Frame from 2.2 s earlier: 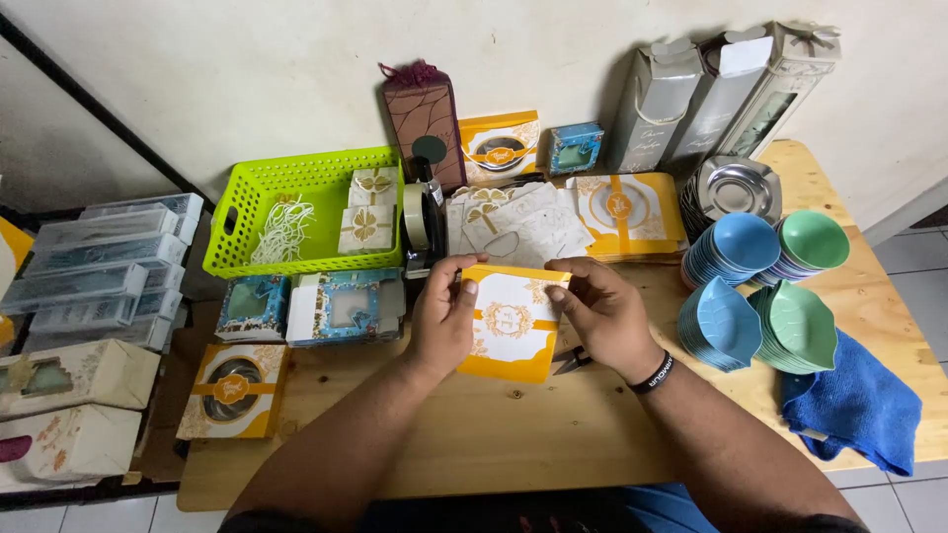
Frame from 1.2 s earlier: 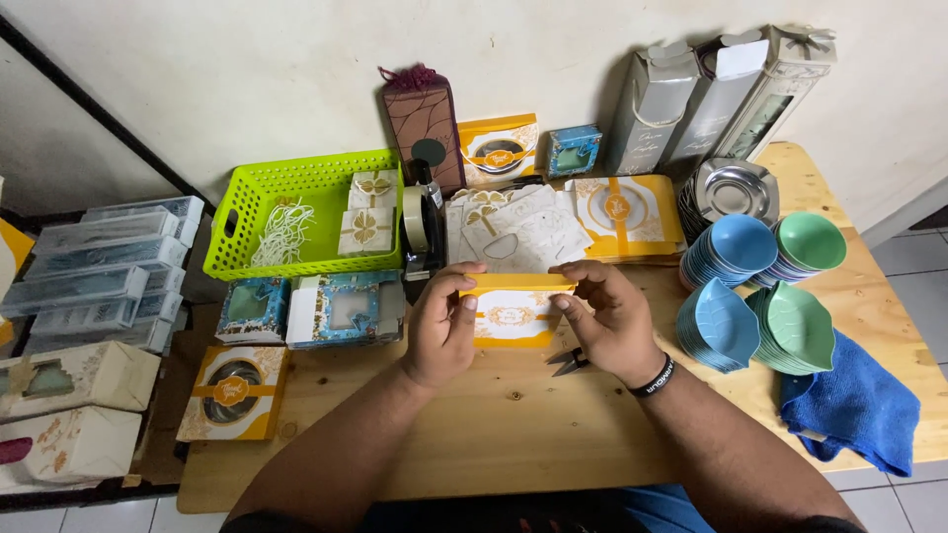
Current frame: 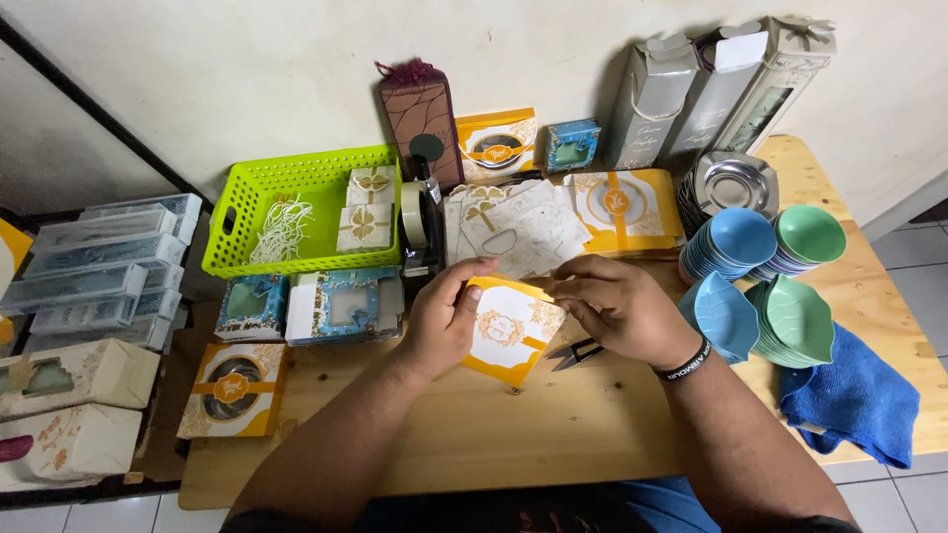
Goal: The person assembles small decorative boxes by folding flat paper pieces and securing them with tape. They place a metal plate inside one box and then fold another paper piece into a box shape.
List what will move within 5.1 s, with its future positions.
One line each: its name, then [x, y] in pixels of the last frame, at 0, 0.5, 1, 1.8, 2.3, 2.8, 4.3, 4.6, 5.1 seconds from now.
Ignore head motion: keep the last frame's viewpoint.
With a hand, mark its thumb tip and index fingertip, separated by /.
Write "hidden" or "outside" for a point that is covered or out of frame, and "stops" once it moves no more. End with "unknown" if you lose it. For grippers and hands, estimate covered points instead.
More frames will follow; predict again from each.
orange and white decorative paper box: [511, 330] [503, 357] [500, 350] [500, 338] [500, 336] [507, 326] [534, 355] stops
left hand: [475, 287]/[490, 269] [485, 298]/[506, 285] [480, 292]/[500, 279] [470, 280]/[486, 265] [471, 281]/[487, 264] [464, 282]/[469, 267] [515, 293]/[515, 281] [521, 302]/[519, 287] [524, 306]/[519, 296]
right hand: [558, 298]/[546, 293] [568, 334]/[548, 319] [570, 317]/[555, 308] [570, 301]/[555, 289] [565, 305]/[555, 289] [556, 295]/[552, 271] [537, 310]/[531, 288] stops

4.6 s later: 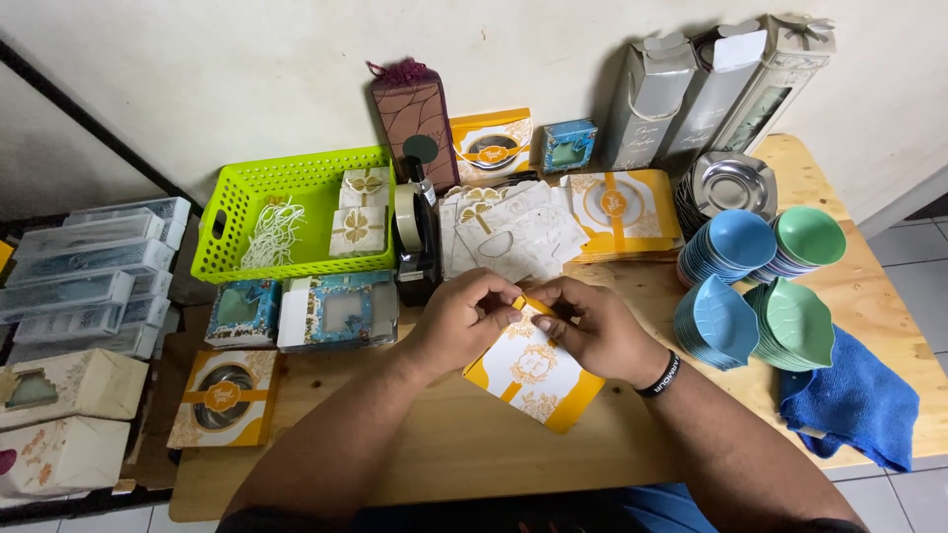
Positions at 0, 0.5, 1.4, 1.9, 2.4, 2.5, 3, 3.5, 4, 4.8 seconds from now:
orange and white decorative paper box: [532, 363] [533, 365] [533, 354] [535, 355] [534, 359] [533, 357] [537, 359] [538, 343] [536, 337] [500, 272]
left hand: [518, 308]/[516, 293] [521, 312]/[516, 302] [501, 322]/[511, 293] [506, 331]/[509, 304] [513, 312]/[511, 301] [513, 312]/[511, 299] [522, 313]/[522, 298] [505, 306]/[516, 283] [492, 290]/[510, 281] [463, 276]/[446, 231]
right hand: [533, 318]/[527, 295] [533, 318]/[528, 297] [545, 307]/[536, 285] [544, 306]/[537, 283] [541, 306]/[532, 285] [542, 306]/[533, 287] [544, 305]/[539, 287] [568, 286]/[560, 265] [577, 281]/[563, 266] [554, 322]/[547, 329]

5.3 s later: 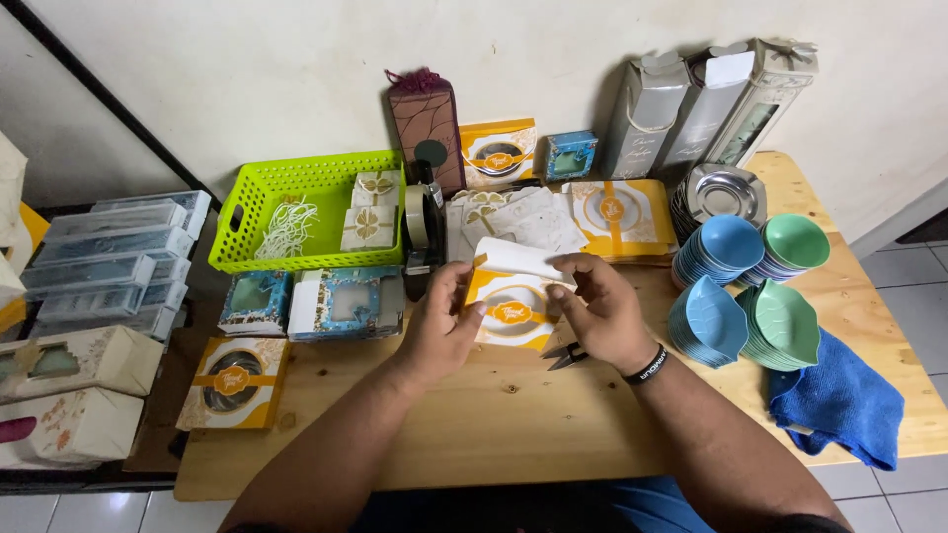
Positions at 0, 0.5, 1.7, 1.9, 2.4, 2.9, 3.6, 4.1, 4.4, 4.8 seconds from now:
orange and white decorative paper box: [514, 301] [513, 302] [508, 320] [512, 321] stops
left hand: [480, 307]/[470, 268] [474, 301]/[475, 269] [466, 292]/[474, 278] [473, 291]/[484, 282] [484, 303]/[489, 298] [490, 306]/[489, 296] [479, 302]/[479, 294] [482, 304]/[481, 296] [484, 306]/[482, 296] [509, 323]/[498, 313]
right hand: [551, 290]/[553, 266] [547, 294]/[557, 248] [537, 301]/[543, 273] [540, 296]/[548, 282] [527, 314]/[532, 307] [526, 320]/[537, 316] [528, 310]/[534, 313] [534, 309]/[537, 308] stops

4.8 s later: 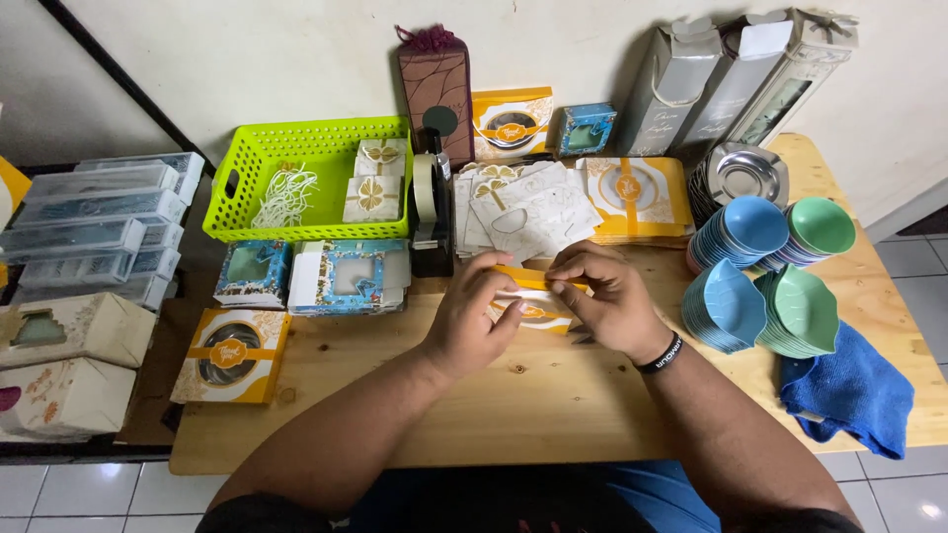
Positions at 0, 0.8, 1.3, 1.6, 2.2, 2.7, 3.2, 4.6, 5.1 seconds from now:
orange and white decorative paper box: [530, 299] [530, 299] [531, 303] [526, 299] [526, 301] [525, 306] [525, 307] [522, 307] [503, 307]
left hand: [521, 301]/[511, 290] [523, 295]/[515, 287] [538, 302]/[527, 303] [525, 290]/[515, 288] [531, 289]/[532, 275] [524, 279]/[522, 278] [528, 275]/[516, 284] [521, 274]/[516, 279] [472, 279]/[478, 253]
right hand: [549, 284]/[552, 280] [552, 301]/[551, 281] [551, 289]/[557, 280] [546, 299]/[548, 272] [539, 301]/[557, 288] [536, 301]/[553, 290] [536, 299]/[553, 276] stops

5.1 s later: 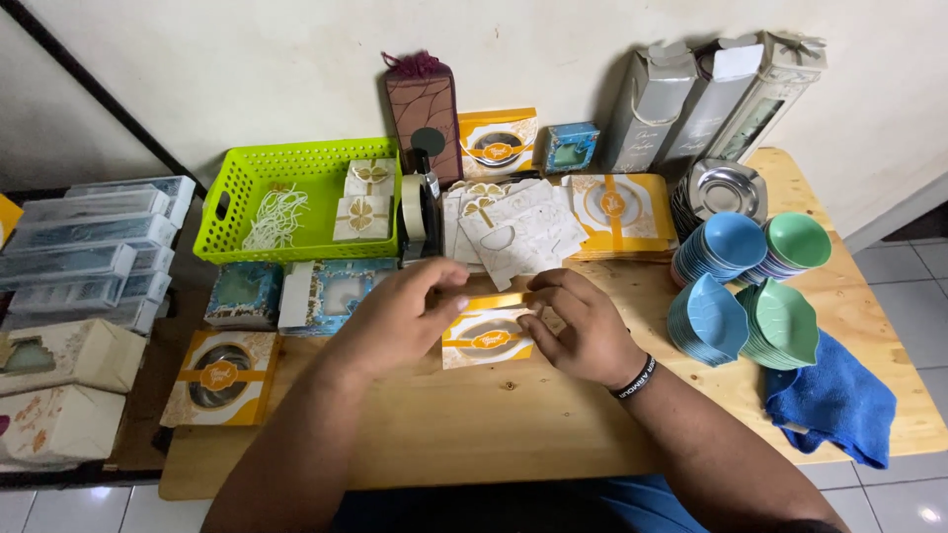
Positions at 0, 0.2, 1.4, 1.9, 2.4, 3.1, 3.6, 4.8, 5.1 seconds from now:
orange and white decorative paper box: [489, 327] [488, 323] [528, 310] [527, 307] [522, 310] [520, 317] [531, 320] [526, 345] [526, 347]
left hand: [458, 300]/[464, 274] [444, 302]/[453, 285] [535, 302]/[531, 259] [540, 304]/[527, 267] [523, 290]/[520, 257] [486, 276]/[488, 258] [502, 285]/[496, 273] [520, 300]/[524, 291] [525, 300]/[527, 287]
right hand: [521, 313]/[527, 303] [523, 313]/[535, 309] [541, 295]/[552, 288] [544, 295]/[547, 283] [539, 292]/[531, 282] [553, 281]/[536, 271] [545, 287]/[547, 252] [543, 290]/[523, 271] [538, 297]/[524, 277]

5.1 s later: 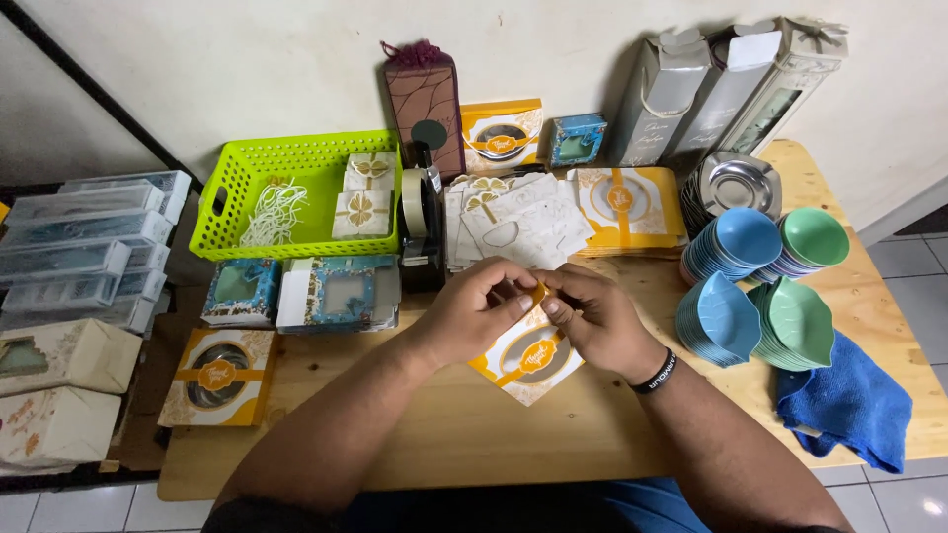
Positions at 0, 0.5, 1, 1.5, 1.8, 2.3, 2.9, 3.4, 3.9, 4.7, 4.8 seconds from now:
orange and white decorative paper box: [530, 348] [530, 342] [529, 340] [530, 346] [530, 351] [539, 313] [546, 303] [544, 299] [505, 324] [520, 335] [526, 301]
left hand: [529, 299]/[532, 286] [527, 305]/[530, 285] [524, 298]/[523, 283] [521, 294]/[521, 290] [527, 304]/[523, 296] [516, 291]/[524, 266] [501, 276]/[511, 251] [531, 368]/[497, 243] [495, 403]/[455, 302] [478, 342]/[483, 285] [472, 324]/[447, 266]
right hand: [543, 297]/[529, 276] [550, 294]/[531, 276] [546, 293]/[527, 274] [539, 293]/[523, 276] [539, 296]/[525, 284] [593, 268]/[576, 250] [606, 259]/[591, 246] [602, 252]/[587, 240] [551, 312]/[552, 262] [557, 352]/[554, 326] [563, 330]/[560, 320]

